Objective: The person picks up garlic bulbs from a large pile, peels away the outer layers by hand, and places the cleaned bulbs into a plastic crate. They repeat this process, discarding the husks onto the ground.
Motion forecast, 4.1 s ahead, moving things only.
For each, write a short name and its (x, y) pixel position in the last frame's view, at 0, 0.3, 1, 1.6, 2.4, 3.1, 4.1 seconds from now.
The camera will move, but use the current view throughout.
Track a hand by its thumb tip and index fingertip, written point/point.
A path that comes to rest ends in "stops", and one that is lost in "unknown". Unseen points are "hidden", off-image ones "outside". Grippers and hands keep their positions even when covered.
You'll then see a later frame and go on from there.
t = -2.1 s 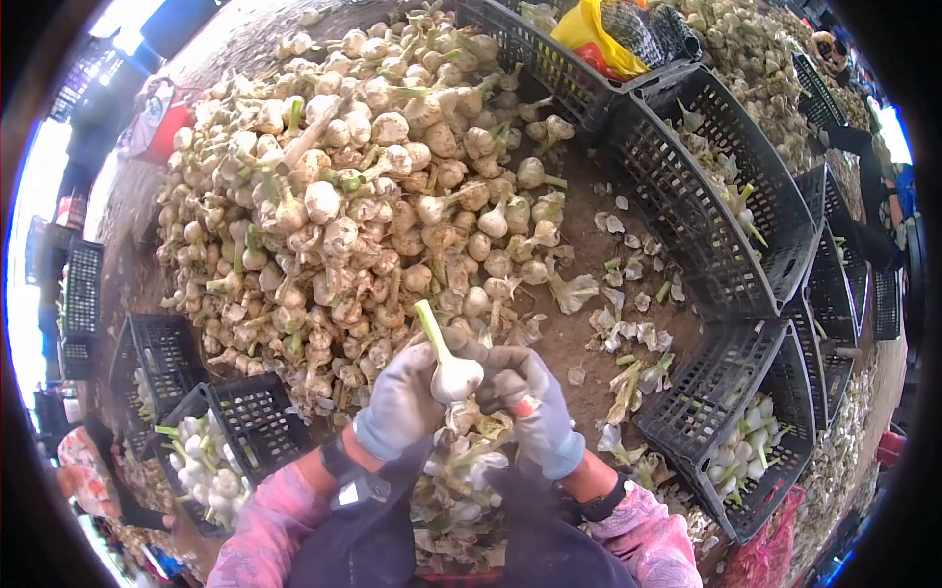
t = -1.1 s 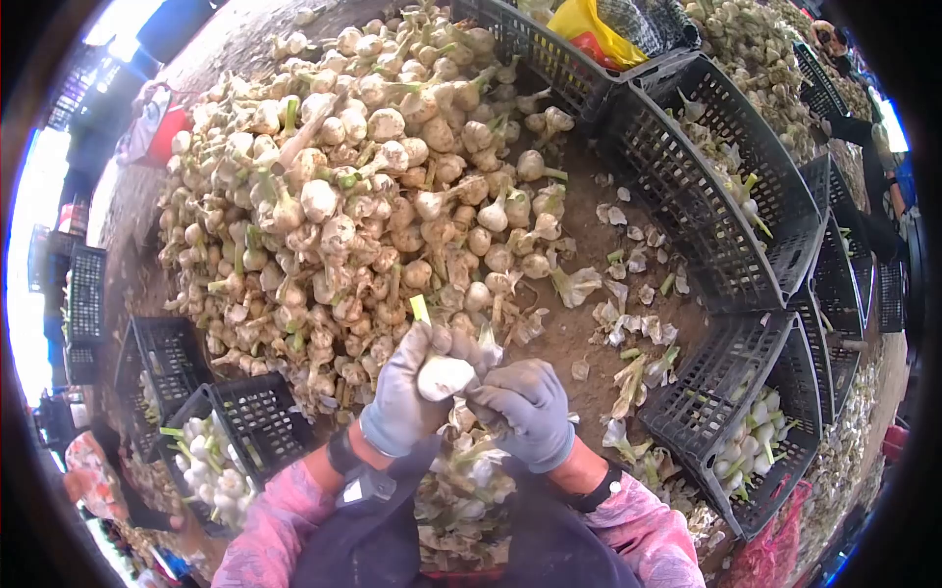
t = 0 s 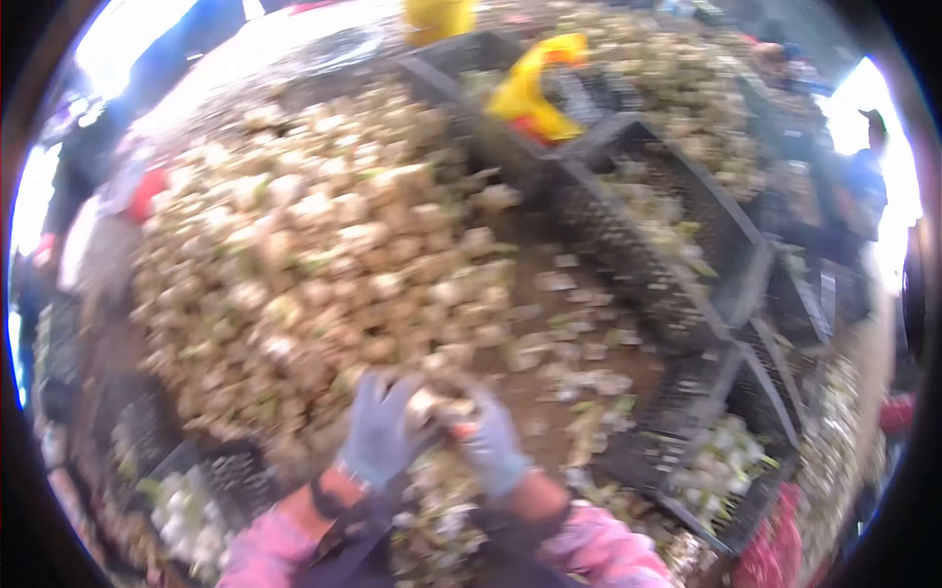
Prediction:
garlic bulb with green stem: (430, 403) (447, 433) (446, 438) (464, 459) (516, 405) (153, 492) hidden
left hand: (435, 421)/(421, 385) (473, 469)/(458, 404) (449, 444)/(460, 412) (449, 443)/(472, 419) (435, 499)/(439, 478) (162, 491)/(141, 481) (431, 459)/(408, 398)
right hand: (434, 404)/(436, 381) (480, 414)/(463, 403) (480, 433)/(471, 414) (496, 451)/(477, 432) (549, 394)/(529, 399) (489, 336)/(461, 309) (429, 424)/(418, 407)

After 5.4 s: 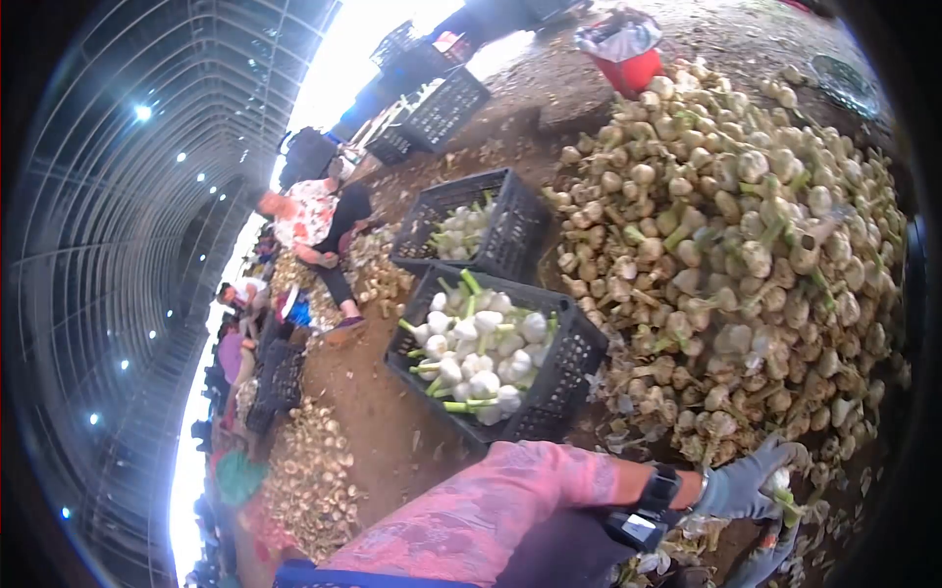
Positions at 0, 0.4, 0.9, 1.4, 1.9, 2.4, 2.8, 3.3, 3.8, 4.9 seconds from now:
garlic bulb with short green stem: (776, 481) (788, 478) (797, 503) (798, 498) (783, 465) (716, 390) (624, 352) hidden hidden hidden
garlic bulb with green stem: hidden hidden hidden (840, 480) (840, 480) (840, 480) (824, 479) (799, 490) (800, 517) (820, 498)
left hand: (773, 515)/(797, 441) (798, 479)/(807, 461) (791, 507)/(805, 486) (799, 502)/(811, 482) (787, 426)/(804, 439) (718, 356)/(730, 365) (641, 344)/(647, 320) (767, 514)/(807, 455) (765, 539)/(814, 490) (784, 515)/(812, 472)
right hand: (766, 523)/(776, 504) (781, 535)/(780, 510) (794, 527)/(806, 511) (802, 518)/(802, 498) (758, 525)/(761, 521) (785, 489)/(798, 478) (807, 497)/(831, 472) (786, 524)/(803, 502) (786, 524)/(790, 510) (787, 544)/(794, 528)

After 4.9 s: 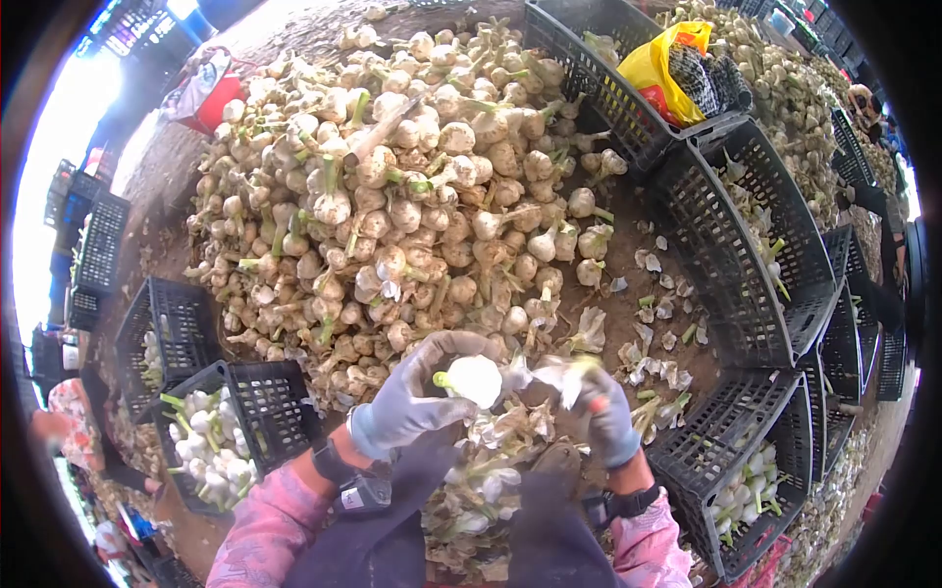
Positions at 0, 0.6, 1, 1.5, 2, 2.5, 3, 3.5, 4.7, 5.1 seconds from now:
garlic bulb with green stem: (474, 381) (509, 400) (504, 389) (508, 392) (514, 399) (517, 391) (525, 386) (562, 404) hidden hidden
left hand: (473, 409)/(484, 345) (494, 420)/(506, 372) (485, 405)/(498, 359) (496, 414)/(498, 375) (496, 416)/(507, 399) (497, 411)/(509, 391) (483, 389)/(492, 370) (538, 408)/(556, 387) (529, 411)/(540, 347) (529, 415)/(552, 371)
right hand: (572, 391)/(568, 371) (544, 401)/(524, 377) (520, 409)/(526, 379) (538, 386)/(541, 370) (543, 398)/(526, 379) (521, 409)/(537, 386) (523, 410)/(541, 385) (604, 378)/(551, 370) (571, 384)/(549, 377) (559, 386)/(548, 384)

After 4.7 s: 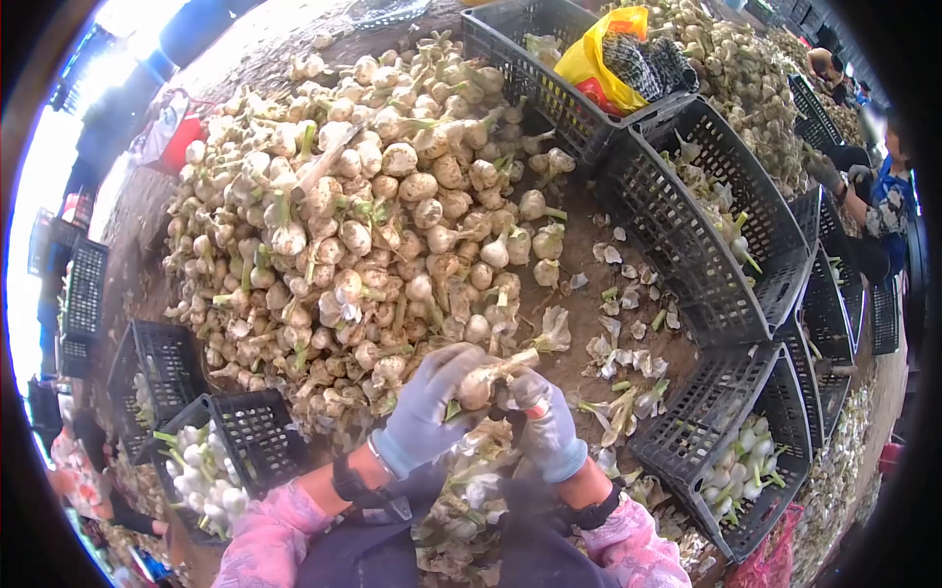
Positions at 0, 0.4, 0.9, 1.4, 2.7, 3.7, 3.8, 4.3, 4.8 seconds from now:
garlic bulb with long stem: (477, 387) (478, 389) (480, 401) (487, 397) (481, 409) (478, 405) (499, 436) (493, 415) (515, 404)
peeled garlic husk: hidden hidden hidden hidden hidden hidden (536, 382) (582, 302) (582, 302)
left hand: (482, 415)/(480, 352) (483, 419)/(494, 374) (487, 424)/(487, 366) (491, 421)/(498, 382) (495, 433)/(485, 374) (482, 428)/(485, 382) (487, 460)/(500, 405) (497, 432)/(512, 388) (483, 419)/(487, 411)
right hand: (516, 385)/(496, 380) (507, 388)/(498, 387) (500, 404)/(495, 380) (509, 412)/(504, 395) (511, 419)/(516, 385) (516, 401)/(515, 392) (537, 384)/(528, 382) (511, 427)/(511, 396) (547, 417)/(538, 398)

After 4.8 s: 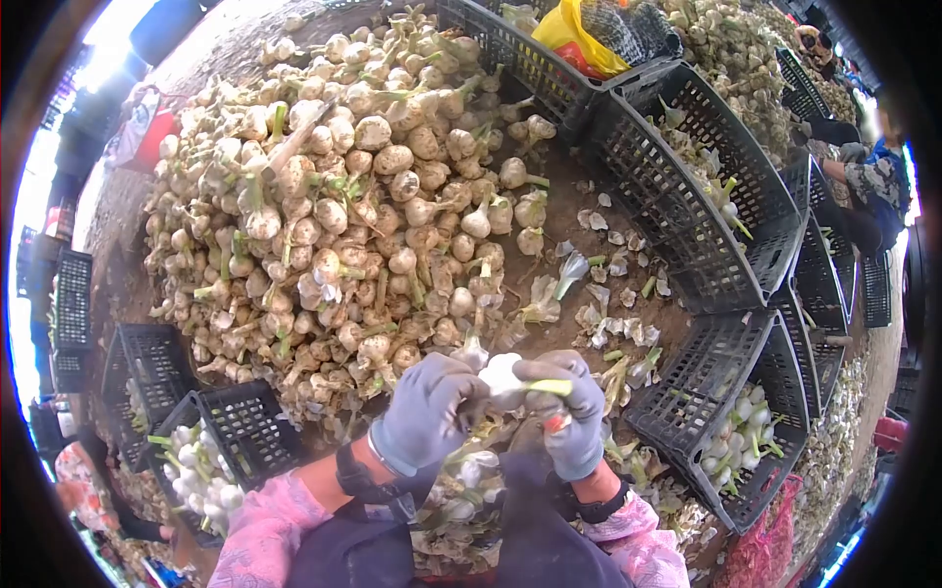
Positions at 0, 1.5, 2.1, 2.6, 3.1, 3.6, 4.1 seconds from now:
garlic bulb with green stem: (530, 241) (460, 372) (455, 374) (453, 353) (462, 389) (484, 363) (481, 380)
left hand: (470, 397)/(473, 388) (479, 397)/(471, 340) (477, 394)/(462, 340) (451, 372)/(454, 335) (456, 417)/(467, 363) (449, 367)/(454, 363) (466, 411)/(469, 391)
right hand: (537, 392)/(526, 372) (486, 369)/(472, 351) (480, 373)/(474, 347) (489, 378)/(482, 350) (514, 339)/(526, 309) (531, 368)/(516, 348) (502, 406)/(497, 369)

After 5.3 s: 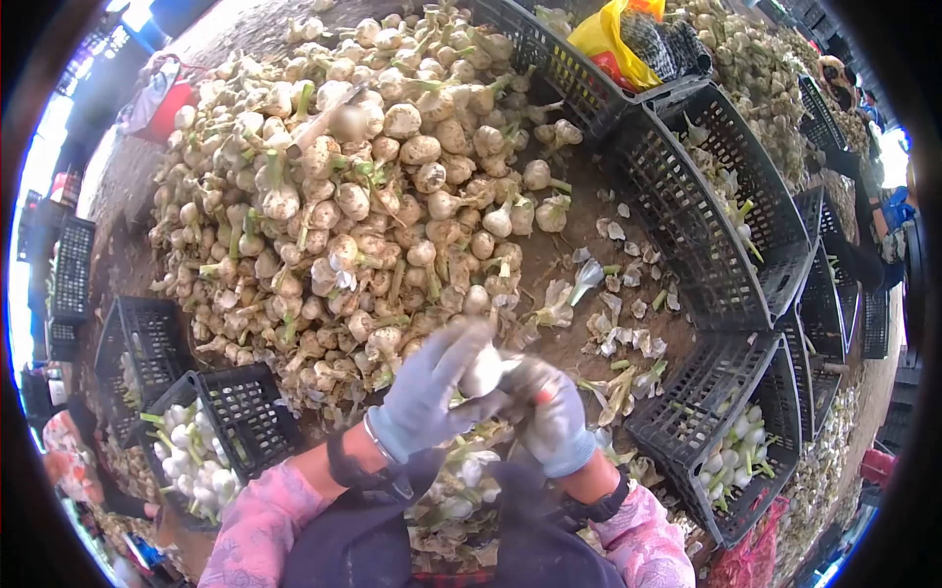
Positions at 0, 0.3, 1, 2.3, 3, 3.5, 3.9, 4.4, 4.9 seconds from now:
garlic bulb with green stem: (480, 370) (221, 347) (418, 353) hidden hidden hidden hidden hidden hidden
garlic bulb with long green stem: hidden hidden (488, 376) (498, 393) (479, 374) (479, 390) (503, 397) (541, 367) (767, 488)
left hand: (488, 393)/(475, 331) (235, 353)/(210, 326) (423, 379)/(425, 332) (518, 423)/(512, 336) (504, 401)/(489, 350) (477, 413)/(494, 354) (494, 394)/(503, 361) (474, 433)/(472, 422) (469, 414)/(465, 395)
right hand: (527, 369)/(498, 363) (508, 303)/(511, 269) (508, 373)/(507, 360) (514, 400)/(515, 361) (516, 388)/(516, 369) (563, 347)/(587, 320) (529, 420)/(521, 376) (594, 357)/(573, 344) (515, 328)/(509, 314)

